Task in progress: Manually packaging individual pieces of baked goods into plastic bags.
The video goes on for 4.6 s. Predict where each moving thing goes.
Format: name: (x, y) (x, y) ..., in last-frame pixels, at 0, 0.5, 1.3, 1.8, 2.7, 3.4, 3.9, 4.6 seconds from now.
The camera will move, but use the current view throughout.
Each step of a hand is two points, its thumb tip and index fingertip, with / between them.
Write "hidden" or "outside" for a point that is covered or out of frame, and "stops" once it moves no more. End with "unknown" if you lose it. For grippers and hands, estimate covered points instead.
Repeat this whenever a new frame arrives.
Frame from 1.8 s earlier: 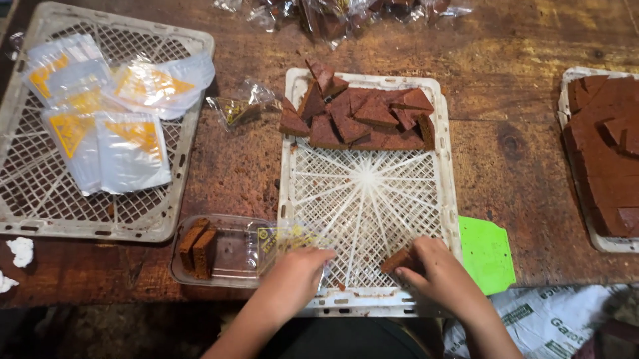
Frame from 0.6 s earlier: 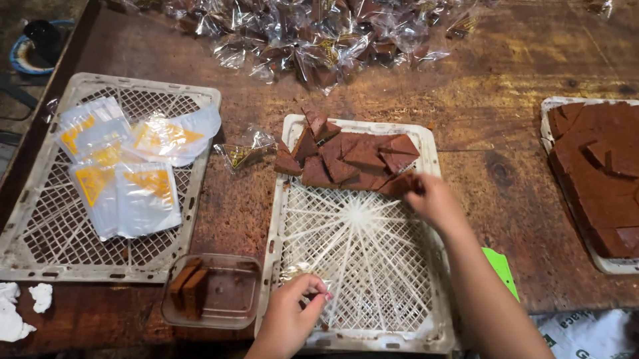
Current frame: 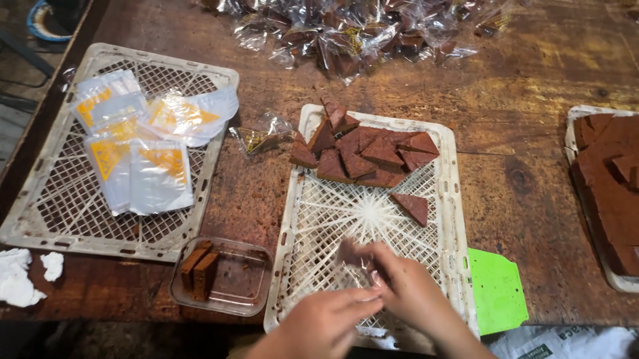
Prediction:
stack of yellow-printed plastic bags: (160, 177) (161, 175) (359, 290) (364, 325) hidden (582, 261) (545, 260) (320, 313)
left hand: (345, 310)/(374, 289) (148, 182)/(126, 173) (332, 298)/(341, 288) (353, 326)/(393, 315) (351, 297)/(360, 282) (320, 307)/(333, 299) (263, 300)/(260, 283) (341, 336)/(334, 287)
right hand: (369, 277)/(364, 261) (472, 260)/(482, 234) (387, 287)/(374, 276) (376, 284)/(370, 292) (632, 225)/(594, 227) (604, 236)/(607, 227) (560, 238)/(560, 239) (303, 312)/(303, 264)

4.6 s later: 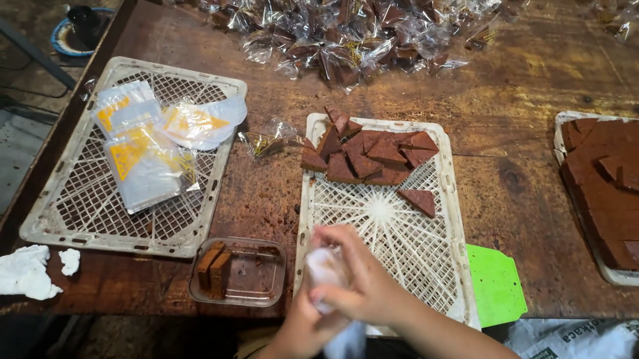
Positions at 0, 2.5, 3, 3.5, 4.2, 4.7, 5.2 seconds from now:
white tray with cut cake slab: (605, 194) (605, 194) (569, 206) (547, 213) (542, 220) stops
stack of yellow-printed plastic bags: (332, 289) (258, 267) (260, 264) (270, 251) stops
left hand: (350, 319)/(341, 277) (253, 285)/(254, 289) (253, 283)/(253, 289) (265, 273)/(269, 260) (264, 269)/(267, 265) (264, 269)/(268, 264) (269, 268)/(271, 268)

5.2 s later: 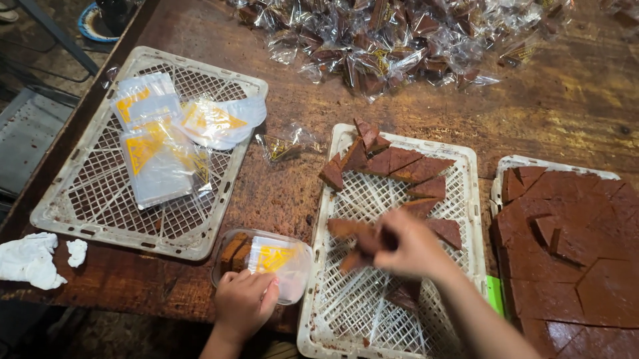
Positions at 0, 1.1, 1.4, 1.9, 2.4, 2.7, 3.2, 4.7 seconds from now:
brown cake wedge: hidden (329, 284) (365, 274) hidden hidden hidden hidden hidden
clear printed plastic bag: hidden (302, 271) (379, 278) hidden hidden hidden hidden hidden
brown cake wedge: hidden (348, 270) (359, 273) (376, 278) (345, 290) (355, 278) hidden hidden
clear printed plastic bag: hidden hidden hidden (280, 264) (317, 275) (366, 293) hidden hidden
brown cake wedge: (344, 228) (337, 247) (337, 247) (337, 247) (337, 247) (337, 247) (335, 238) hidden
brown cake wedge: hidden (345, 298) (345, 298) (345, 298) (345, 298) (345, 298) (345, 298) (352, 267)
left hand: (272, 281)/(274, 282) (313, 293)/(325, 252) (338, 303)/(348, 291) (296, 287)/(303, 276) (329, 293)/(341, 255) (345, 331)/(371, 317) (284, 290)/(298, 279) (352, 347)/(379, 320)
right hand: (377, 256)/(376, 236) (366, 308)/(340, 289) (402, 282)/(375, 255) (375, 290)/(388, 265) (339, 298)/(334, 276) (380, 290)/(360, 294) (343, 257)/(332, 228) (351, 297)/(360, 265)

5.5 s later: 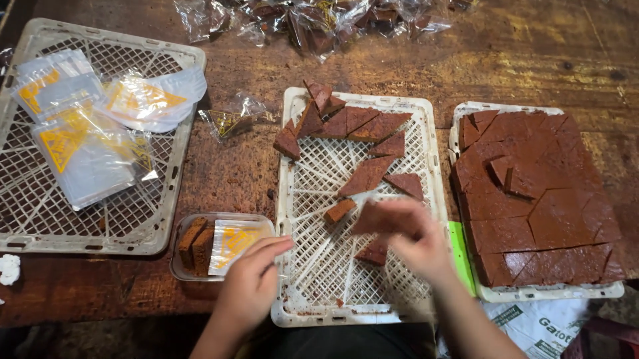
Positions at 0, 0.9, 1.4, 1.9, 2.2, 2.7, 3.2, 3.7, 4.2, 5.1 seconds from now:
brown cake wedge: (406, 184) (406, 184) (406, 184) (406, 184) (406, 184) (406, 184) (406, 184) (342, 247) hidden hidden
diamond-shaped brown cake piece: (366, 176) (366, 176) (366, 176) (366, 176) (366, 176) (366, 176) (366, 176) (366, 176) (366, 176) (311, 234)
brown cake wedge: (339, 211) (338, 219) (322, 238) hidden hidden hidden hidden hidden hidden hidden
clear printed plastic bag: hidden (244, 244) (334, 253) hidden hidden hidden hidden hidden hidden hidden
brown cake wedge: (373, 252) (373, 252) (369, 248) (366, 246) (303, 260) (297, 273) hidden hidden hidden hidden
clear printed plastic bag: hidden hidden hidden (241, 244) (254, 240) (268, 245) hidden hidden hidden hidden
clear printed plastic bag: hidden hidden hidden hidden hidden hidden (244, 241) (260, 242) hidden hidden
clear printed plastic bag: hidden hidden hidden hidden hidden hidden hidden hidden (242, 241) (258, 238)
left hand: (267, 269)/(293, 245) (254, 275)/(264, 264) (331, 299)/(348, 282) (256, 270)/(266, 261) (287, 259)/(280, 237) (280, 269)/(296, 229) (257, 269)/(259, 272) (280, 270)/(299, 237) (283, 254)/(285, 239) (284, 266)/(297, 233)
right hand: (390, 235)/(379, 209) (343, 223)/(339, 213) (342, 256)/(323, 241) (380, 251)/(364, 236) (338, 273)/(317, 259) (312, 286)/(293, 258) (449, 160)/(458, 144) (348, 268)/(333, 234) (393, 197)/(380, 181) (354, 260)/(338, 247)

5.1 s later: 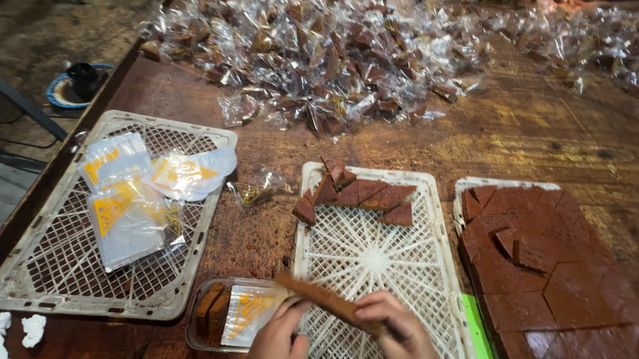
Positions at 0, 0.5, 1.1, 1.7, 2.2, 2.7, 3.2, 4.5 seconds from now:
diamond-shaped brown cake piece: (329, 302) (360, 309) (356, 306) hidden hidden hidden hidden hidden
clear printed plastic bag: (275, 304) (325, 306) (353, 322) hidden hidden hidden hidden hidden
clear printed plastic bag: hidden hidden hidden hidden (258, 311) (265, 308) (272, 305) hidden
left hand: (299, 336)/(313, 301) (347, 328)/(344, 318) outside (282, 346)/(288, 326) (295, 341)/(302, 321) unknown
right hand: (370, 331)/(355, 317) (395, 320)/(387, 321) (362, 327)/(350, 305) (349, 321)/(336, 299) (376, 250)/(359, 226) (370, 216)/(370, 204) (353, 337)/(330, 317) (412, 336)/(390, 313)

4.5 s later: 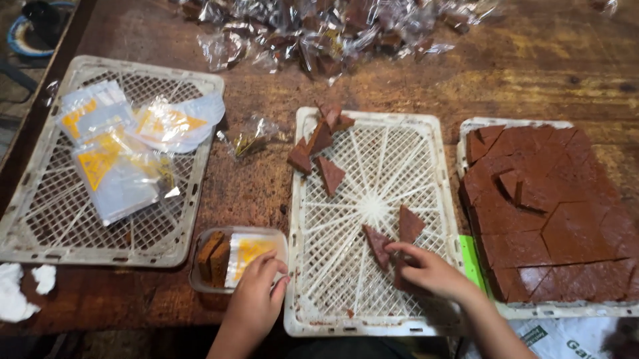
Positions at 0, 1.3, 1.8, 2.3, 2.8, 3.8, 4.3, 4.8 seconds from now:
brown cake wedge: (377, 245) (374, 236) (333, 256) hidden hidden hidden hidden hidden
clear printed plastic bag: hidden (258, 255) (304, 243) hidden hidden hidden hidden hidden
brown cake wedge: (409, 224) (409, 224) (409, 224) (407, 225) (368, 230) hidden hidden hidden
clear printed plastic bag: hidden hidden hidden (257, 254) (270, 249) hidden hidden hidden
brown cake wedge: (330, 176) (330, 176) (330, 176) (330, 176) (330, 176) (320, 174) (317, 238) hidden
clear printed plastic bag: hidden hidden hidden hidden hidden (253, 250) (313, 245) hidden
left hand: (283, 279)/(284, 274) (272, 279)/(278, 275) (310, 283)/(332, 252) (279, 279)/(274, 283) (291, 273)/(308, 243) (264, 265)/(268, 258) (295, 271)/(304, 254) (271, 281)/(282, 281)
right hand: (405, 271)/(384, 252) (364, 248)/(378, 241) (328, 272)/(322, 259) (401, 213)/(410, 201) (372, 245)/(373, 225) (327, 193)/(327, 174) (326, 222)/(301, 212) (295, 163)/(305, 161)

